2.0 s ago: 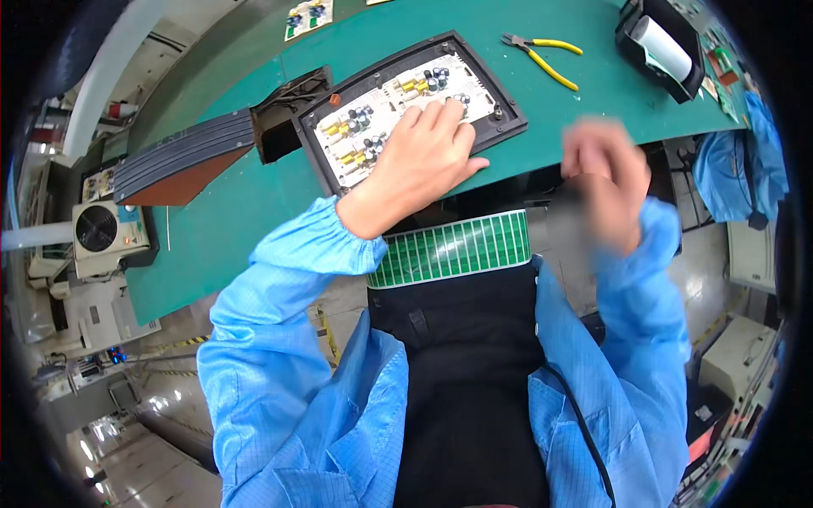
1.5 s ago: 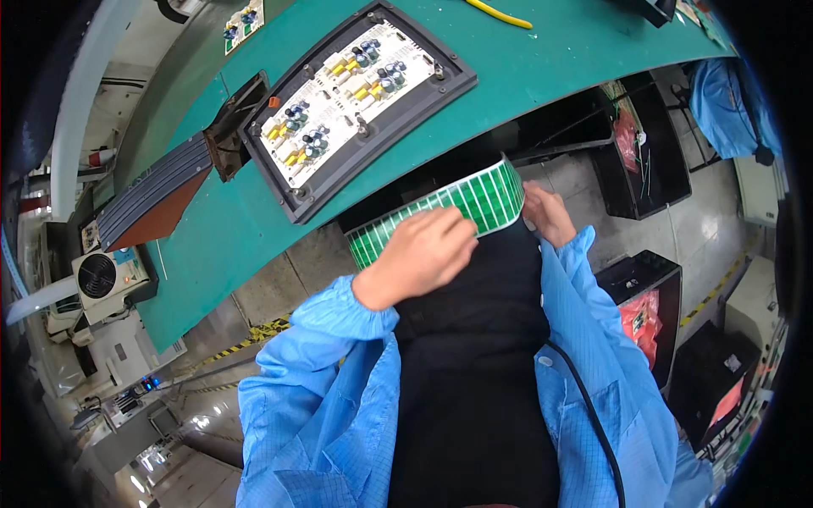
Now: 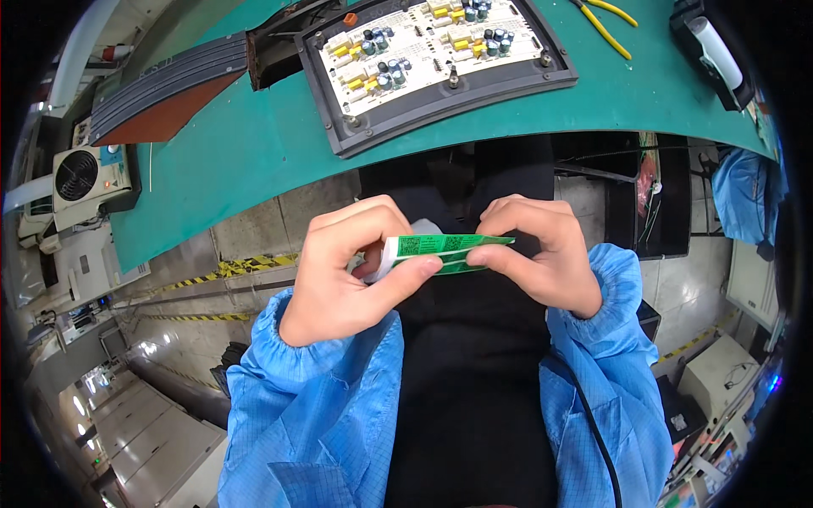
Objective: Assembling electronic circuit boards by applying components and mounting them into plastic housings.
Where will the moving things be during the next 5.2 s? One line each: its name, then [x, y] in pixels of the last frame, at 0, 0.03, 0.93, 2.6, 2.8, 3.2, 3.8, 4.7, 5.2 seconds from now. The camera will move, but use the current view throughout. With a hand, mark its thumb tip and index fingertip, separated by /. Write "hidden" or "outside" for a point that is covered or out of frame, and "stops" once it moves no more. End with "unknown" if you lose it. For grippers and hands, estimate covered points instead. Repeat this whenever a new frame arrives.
small green sticker: hidden hidden hidden [407, 68] [419, 76] [427, 81] [420, 82] [427, 75] [427, 75]
small green sticker: hidden hidden [450, 193] [397, 30] [413, 39] [421, 39] [411, 27] [412, 44] [413, 41]
small green sticker: hidden hidden hidden outside outside [394, 6] outside [379, 3] [459, 5]
small green sticker: hidden hidden [456, 166] [354, 15] [369, 25] [381, 27] [376, 32] [356, 6] outside
left hand: [424, 267]/[404, 264] [425, 264]/[404, 261] [458, 250]/[411, 272] [538, 244]/[526, 226] [523, 241]/[522, 226] [519, 244]/[516, 229] stops
right hand: [472, 264]/[479, 247] [471, 263]/[478, 248] [471, 239]/[464, 162] [425, 61]/[388, 12] [421, 57]/[384, 20] [430, 64]/[385, 25] [427, 58]/[384, 13] [406, 31]/outside [419, 5]/outside

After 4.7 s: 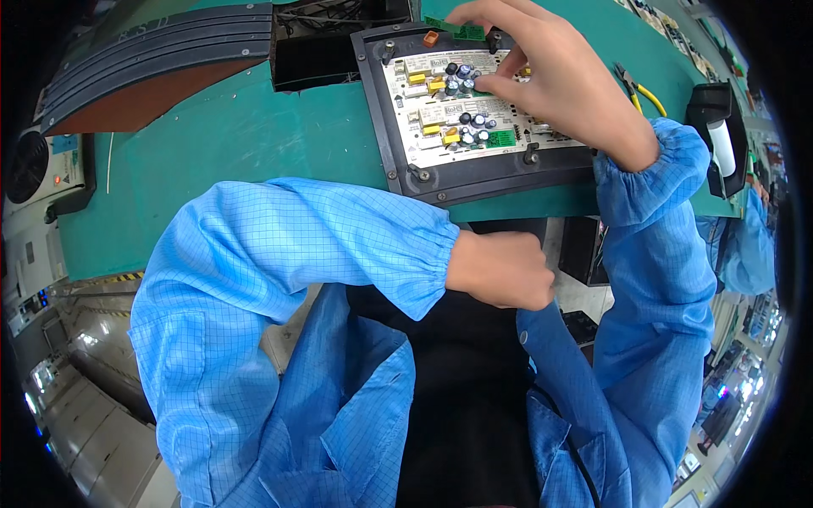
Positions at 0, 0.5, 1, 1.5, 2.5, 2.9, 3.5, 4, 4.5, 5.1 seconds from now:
small green sticker: [469, 32] [540, 64] [584, 91] [578, 92] stops
small green sticker: [441, 24] [522, 28] [576, 38] [564, 40] [589, 125] [591, 127] [594, 128] hidden hidden [581, 157]
left hand: [518, 293]/[520, 283] [520, 294]/[521, 283] [518, 292]/[519, 283] [519, 293]/[517, 284] [517, 287]/[516, 275] [513, 287]/[513, 280] [515, 288]/[516, 281] [515, 290]/[513, 282] [517, 292]/[515, 282] [563, 310]/[568, 295]
right hand: [491, 78]/[463, 23] [519, 59]/[515, 2] [589, 78]/[578, 39] [577, 83]/[565, 39] [592, 119]/[600, 126] [587, 126]/[597, 129] [591, 122]/[603, 131] [585, 130]/[596, 133] [582, 133]/[595, 133] [573, 329]/[573, 284]

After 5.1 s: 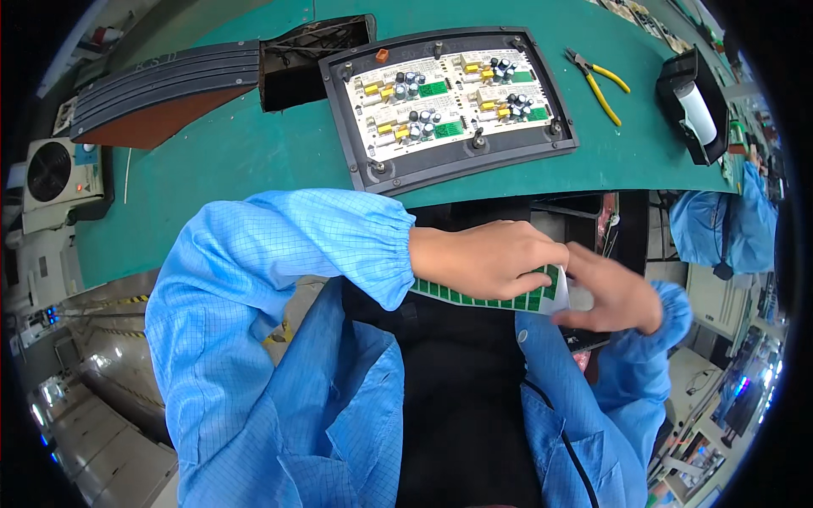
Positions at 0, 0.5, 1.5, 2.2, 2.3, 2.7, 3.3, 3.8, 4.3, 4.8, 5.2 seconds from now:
circuit board panel: [451, 102] [451, 102] [451, 102] [451, 102] [451, 102] [451, 102] [451, 102] [451, 102] [462, 100] [476, 81] outside
black fixture tray: [451, 107] [451, 107] [451, 105] [462, 121] [458, 115] [458, 118] [465, 117] [467, 114] [462, 114] stops
green label sheet: [489, 290] [500, 236] [430, 231] stops
left hand: [543, 291]/[547, 276] [461, 263]/[468, 242] [394, 189]/[377, 158] [387, 197]/[349, 175] [385, 163]/[348, 153] [362, 59]/[359, 39] [349, 64]/[354, 47] [352, 66]/[346, 51] [359, 45]/[378, 37] [380, 59]/[394, 42] [433, 17]/outside
right hand: [558, 312]/[552, 266] [615, 260]/[618, 241] [497, 167]/[501, 143] [554, 191]/[560, 163] [562, 186]/[570, 153] [549, 98]/[560, 85] [469, 59]/[470, 36] [492, 72]/[491, 63] [491, 71]/[489, 51] [533, 89]/[531, 64] [579, 0]/outside

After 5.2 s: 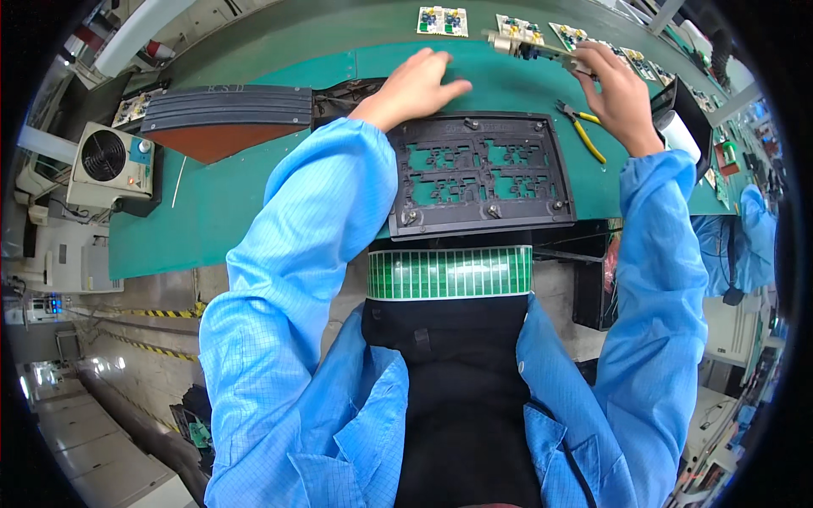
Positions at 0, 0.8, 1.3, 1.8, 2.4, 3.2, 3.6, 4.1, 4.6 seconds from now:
circuit board panel: [540, 52] [563, 78] [526, 215] [509, 214] [512, 212] [510, 212] stops
black fixture tray: [483, 173] [482, 127] [476, 122] stops
yellow-handled cutters: [581, 126] [581, 126] [581, 126] [581, 126] [585, 133] [573, 126] [497, 186] [491, 186] [488, 186]
left hand: [465, 93]/[448, 71] [485, 178]/[496, 120] [445, 236]/[434, 167] [457, 261]/[441, 170] stops
right hand: [580, 74]/[577, 54] [612, 111]/[614, 80] [558, 236]/[549, 222] [545, 253]/[542, 224] [596, 159]/[595, 123] [588, 120]/[567, 138] [515, 199]/[517, 180] [503, 195]/[512, 172] [498, 193]/[511, 175]

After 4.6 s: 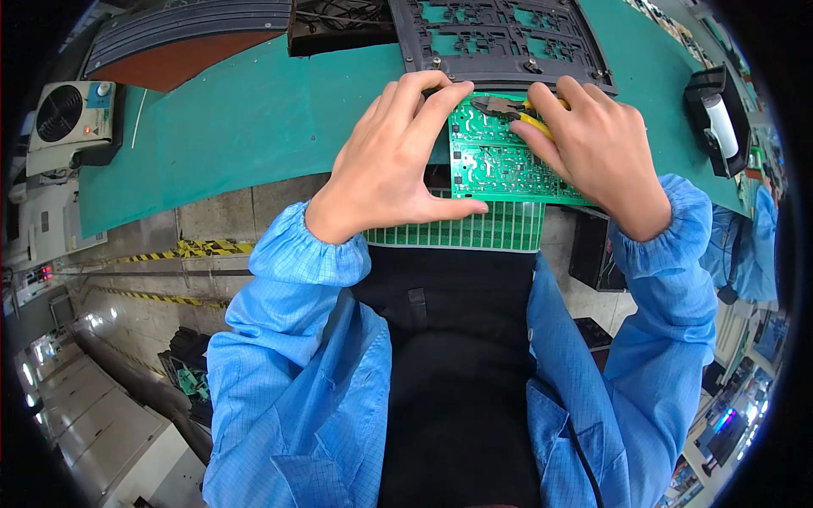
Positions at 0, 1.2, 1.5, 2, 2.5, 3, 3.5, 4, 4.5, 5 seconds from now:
circuit board panel: [539, 150] [546, 152] [546, 154] [546, 152] [545, 152] [545, 149] [546, 150] [546, 156] [548, 155] [557, 150]
yellow-handled cutters: [518, 113] [613, 138] [615, 141] [616, 140] [617, 139] [642, 174] [642, 192] [631, 194] [629, 185] [659, 141]
left hand: [471, 201]/[469, 89] [464, 197]/[468, 91] [463, 196]/[466, 92] [464, 195]/[466, 91] [460, 195]/[463, 89] [462, 193]/[459, 86] [466, 198]/[452, 89] [462, 200]/[456, 88] [463, 197]/[456, 73] [481, 197]/[449, 84]
right hand: [528, 125]/[547, 105] [609, 143]/[628, 134] [607, 140]/[628, 133] [608, 138]/[626, 129] [603, 135]/[624, 127] [635, 176]/[649, 160] [621, 191]/[643, 178] [612, 186]/[632, 175] [613, 176]/[636, 166] [653, 144]/[666, 124]

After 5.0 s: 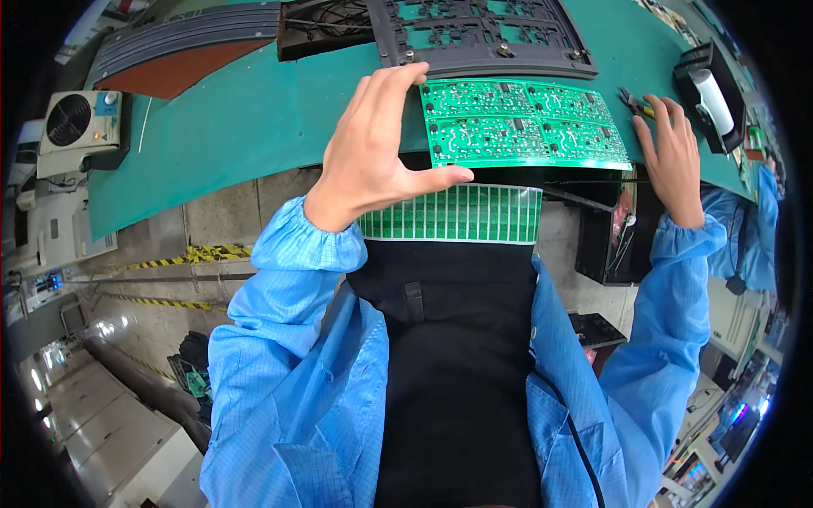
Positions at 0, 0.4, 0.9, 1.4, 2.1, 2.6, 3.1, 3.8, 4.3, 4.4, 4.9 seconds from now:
circuit board panel: [531, 123] [527, 129] [522, 128] [520, 130] [510, 127] [522, 126] [531, 117] outside [219, 8] [219, 10] [251, 1]
yellow-handled cutters: [640, 109] [644, 123] [532, 137] [517, 140] [507, 131] [557, 91] [646, 113] [651, 112] stops
left hand: [463, 175]/[422, 71] [466, 182]/[430, 81] [466, 187]/[434, 75] [465, 190]/[439, 78] [458, 185]/[438, 77] [457, 181]/[436, 74] [470, 162]/[437, 72] [238, 91]/[242, 86] [260, 89]/[265, 92] [260, 88]/[267, 92] [266, 81]/[276, 79]
right hand: [640, 118]/[651, 97] [651, 144]/[653, 115] [546, 153]/[553, 123] [521, 158]/[542, 124] [512, 140]/[530, 117] [550, 103]/[576, 87] [636, 113]/[640, 92] outside outside outside outside

